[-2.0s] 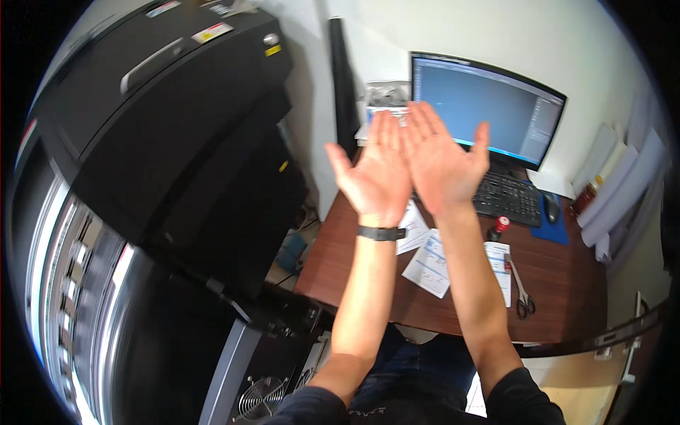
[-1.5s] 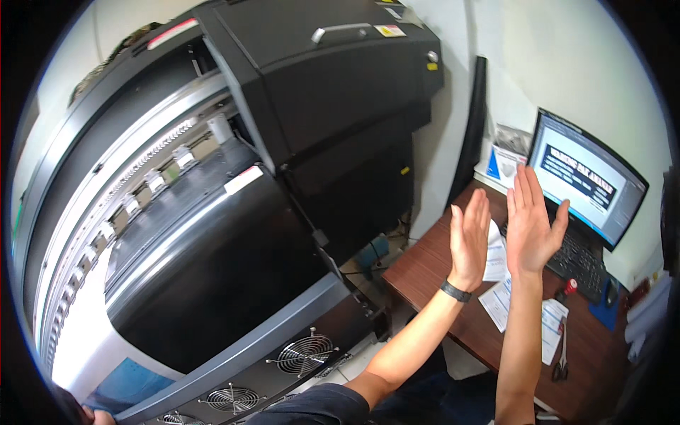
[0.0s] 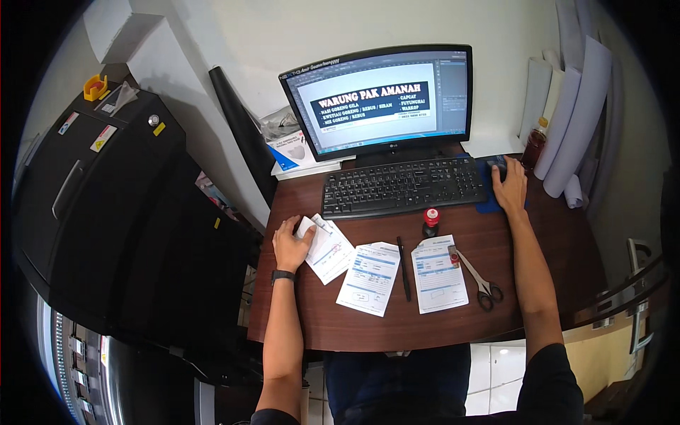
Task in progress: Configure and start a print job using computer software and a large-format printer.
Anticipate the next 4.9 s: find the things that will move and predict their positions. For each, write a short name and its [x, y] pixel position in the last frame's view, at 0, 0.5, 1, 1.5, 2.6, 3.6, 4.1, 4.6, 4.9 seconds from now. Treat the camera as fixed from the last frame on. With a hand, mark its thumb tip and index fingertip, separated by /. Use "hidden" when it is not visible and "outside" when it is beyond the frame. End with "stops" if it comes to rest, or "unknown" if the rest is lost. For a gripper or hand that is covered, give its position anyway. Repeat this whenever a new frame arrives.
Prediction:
black computer mouse: [500, 170] [481, 171] [497, 174] stops
left hand: [313, 228]/[298, 218] [333, 218]/[333, 202] [345, 222]/[347, 206] [338, 212]/[334, 202] [338, 217]/[331, 200] [339, 196]/[331, 178] [253, 351]/[246, 324] outside outside
right hand: [498, 167]/[508, 157] [475, 167]/[476, 153] [397, 185]/[389, 181] [458, 183]/[454, 170] [488, 199]/[485, 194] [491, 175]/[498, 155] [493, 177]/[495, 162] stops

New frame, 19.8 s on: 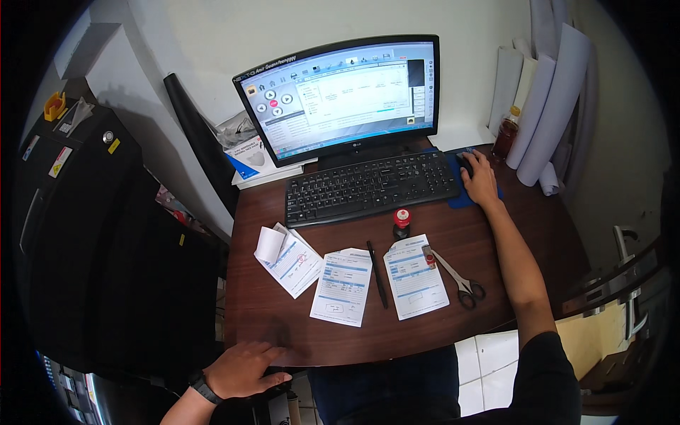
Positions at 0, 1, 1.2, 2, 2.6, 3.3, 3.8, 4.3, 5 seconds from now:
right hand: [464, 170]/[466, 153] [466, 171]/[467, 155] [466, 170]/[467, 154] [464, 170]/[466, 153] [464, 168]/[467, 152] [404, 182]/[402, 169] [411, 179]/[405, 163] [412, 187]/[403, 169] [431, 169]/[428, 145]

